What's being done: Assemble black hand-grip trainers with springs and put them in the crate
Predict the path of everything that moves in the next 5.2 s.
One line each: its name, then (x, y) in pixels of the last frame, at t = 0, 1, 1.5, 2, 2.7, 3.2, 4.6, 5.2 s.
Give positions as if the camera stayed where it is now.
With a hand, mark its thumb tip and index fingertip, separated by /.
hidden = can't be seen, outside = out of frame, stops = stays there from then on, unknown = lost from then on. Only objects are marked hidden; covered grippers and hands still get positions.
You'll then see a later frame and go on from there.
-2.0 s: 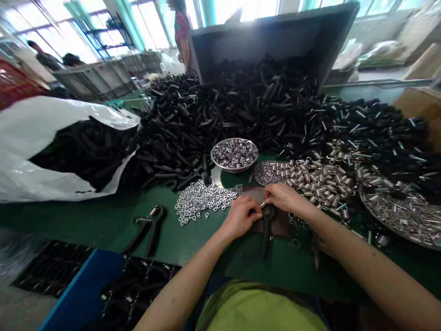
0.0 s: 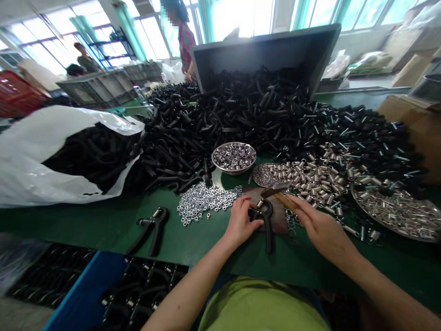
wooden-handled hammer: (293, 205) (286, 202) (329, 244) stops
black hand-grip trainer: (264, 219) (262, 221) (199, 207) (147, 225) stops
black grip handle with adjuster: hidden hidden hidden hidden hidden (292, 132) (218, 213) (225, 211)
steel coil spring: hidden hidden hidden hidden hidden hidden (301, 208) (278, 230)
left hand: (260, 221)/(256, 208) (254, 224)/(252, 222) (189, 213)/(187, 212) (193, 192)/(194, 189) (293, 138)/(294, 136) (295, 136)/(294, 133) (219, 212)/(221, 212) (228, 216)/(229, 212)
right hand: (299, 212)/(288, 197) (288, 204)/(280, 193) unknown

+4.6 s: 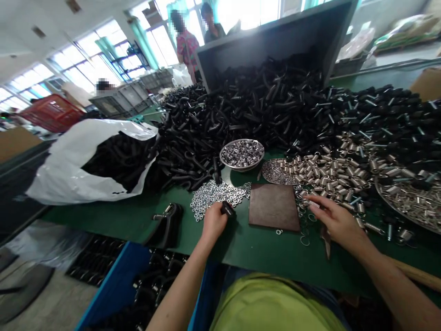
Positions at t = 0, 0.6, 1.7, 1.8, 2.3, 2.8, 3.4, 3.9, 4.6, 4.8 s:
black grip handle with adjuster: (228, 210) (235, 208) (251, 234) (251, 233) (267, 241) (263, 246) (273, 244) (263, 236) stops
steel coil spring: (314, 205) (288, 227) (271, 226) (273, 225) (275, 226) (272, 222) (271, 216) (271, 211) (257, 211) (256, 210)
left hand: (229, 209)/(231, 209) (237, 212)/(238, 209) (264, 234)/(264, 233) (266, 233)/(264, 235) (285, 249)/(278, 245) (274, 232)/(272, 240) (279, 227)/(281, 241) (263, 211)/(275, 226) (259, 213)/(261, 224) (259, 211)/(261, 222)
right hand: (311, 206)/(305, 199) (292, 225)/(288, 225) (269, 227)/(266, 221) (271, 226)/(267, 219) (272, 230)/(266, 227) (312, 218)/(314, 222) (286, 240)/(276, 226) (369, 200)/(355, 203) (365, 196)/(359, 200) (367, 194)/(354, 194)

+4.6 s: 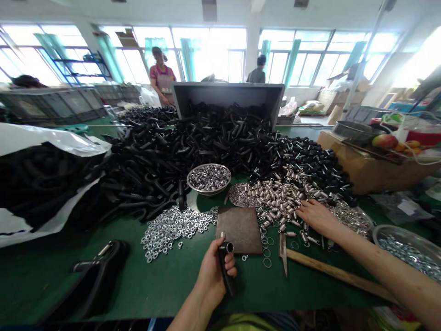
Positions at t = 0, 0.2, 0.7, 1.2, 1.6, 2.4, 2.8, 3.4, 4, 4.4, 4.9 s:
black grip handle with adjuster: (227, 267) (226, 265) (229, 262) (224, 249) (232, 248) (231, 235) (236, 235) stops
steel coil spring: (223, 236) (221, 235) (223, 231) (218, 226) (221, 225) (236, 221) (242, 223) stops
left hand: (225, 238)/(227, 251) (225, 237)/(227, 248) (227, 236)/(231, 245) (223, 232)/(227, 242) (226, 233)/(229, 238) (241, 242)/(230, 226) (241, 248)/(234, 227) (243, 247)/(234, 227) (242, 249)/(233, 227) (241, 248)/(233, 227) (242, 247)/(238, 222)
right hand: (303, 213)/(300, 216) (303, 211)/(296, 212) (247, 246)/(237, 245) (235, 244)/(228, 237) (241, 237)/(233, 236) (238, 225)/(239, 234) (251, 199)/(251, 200) (248, 201)/(249, 197) (245, 214)/(240, 216) (237, 223)/(233, 226) (254, 202)/(253, 205)

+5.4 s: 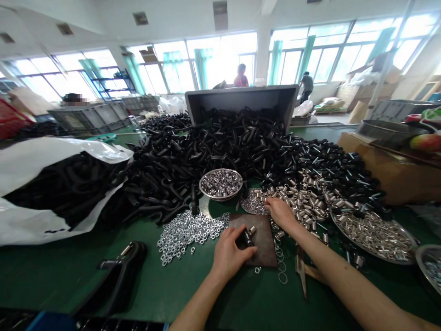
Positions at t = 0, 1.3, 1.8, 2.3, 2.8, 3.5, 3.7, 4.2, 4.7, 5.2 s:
wooden-handled hammer: (314, 273) (314, 273) (327, 279) (275, 247) (279, 248) (314, 272) (326, 281) stops
black grip handle with adjuster: (246, 239) (246, 248) (247, 248) (248, 249) (248, 247) (259, 255) (251, 244) (267, 258) (262, 251) (259, 266)
steel coil spring: (252, 230) hidden (254, 236) hidden hidden (264, 241) (261, 231) (260, 230) stops
black hooked grip handle: hidden hidden hidden hidden hidden hidden hidden (191, 197) (179, 191) (234, 235)
left hand: (255, 249)/(247, 225) (256, 261)/(249, 233) (255, 266)/(246, 241) (255, 267)/(245, 241) (255, 266)/(245, 241) (265, 275)/(254, 245) (258, 259)/(242, 237) (192, 204)/(202, 199) (187, 189)/(186, 189) (265, 252)/(246, 232)
right hand: (267, 206)/(266, 207) (252, 242)/(248, 240) (329, 289)/(331, 278) (278, 247)/(268, 235) (283, 256)/(275, 240) (261, 236)/(258, 233) (257, 230)/(258, 226) (262, 236)/(260, 240) (263, 231)/(257, 234) (263, 239)/(257, 243)

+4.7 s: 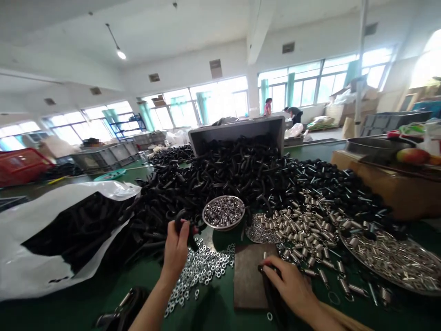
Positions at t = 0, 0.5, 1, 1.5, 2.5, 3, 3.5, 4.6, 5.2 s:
black grip handle with adjuster: (270, 290) (267, 309) (268, 322) (265, 318) (269, 306) (266, 303) stops
steel coil spring: (263, 262) (261, 261) (259, 268) (251, 268) (256, 267) stops
black hooked grip handle: (181, 225) (237, 272) (241, 280) (238, 281) (251, 272) (244, 293) (244, 293) (243, 296) (243, 298)
left hand: (189, 224)/(188, 223) (267, 290)/(248, 266) (266, 300)/(248, 267) (260, 298)/(238, 253) (266, 292)/(253, 257) (250, 236)/(250, 236) (252, 232)/(252, 232) (244, 276)/(243, 276) (249, 278)/(249, 277)
right hand: (266, 264)/(262, 268) (264, 273)/(260, 280) (259, 281)/(257, 287) (265, 272)/(264, 279) (254, 270)/(261, 276) (267, 236)/(268, 230) (271, 231)/(270, 230) (255, 258)/(255, 259) (251, 261)/(253, 259)

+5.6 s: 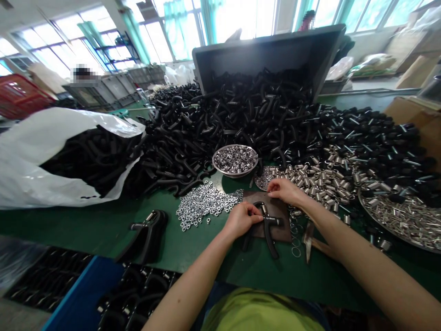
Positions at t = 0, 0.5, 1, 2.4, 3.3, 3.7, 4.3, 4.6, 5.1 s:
black grip handle with adjuster: (269, 235) (269, 236) (269, 237) (285, 194) (270, 237) stops
black hooked grip handle: (249, 230) (248, 231) (248, 232) (271, 180) (251, 227) (251, 227) (251, 227) (250, 230) (250, 233)
left hand: (262, 219)/(261, 217) (261, 218)/(261, 217) (262, 219)/(262, 218) (248, 182)/(247, 179) (263, 193)/(264, 192) (269, 180)/(272, 182) (266, 190)/(267, 190) (252, 215)/(252, 213) (258, 218)/(260, 214)
right hand: (268, 196)/(266, 194) (266, 194)/(265, 195) (278, 184)/(273, 183) (289, 195)/(283, 191) (277, 206)/(272, 204) (272, 186)/(273, 182) (284, 188)/(275, 186) (268, 199)/(266, 202) (262, 204)/(261, 205)

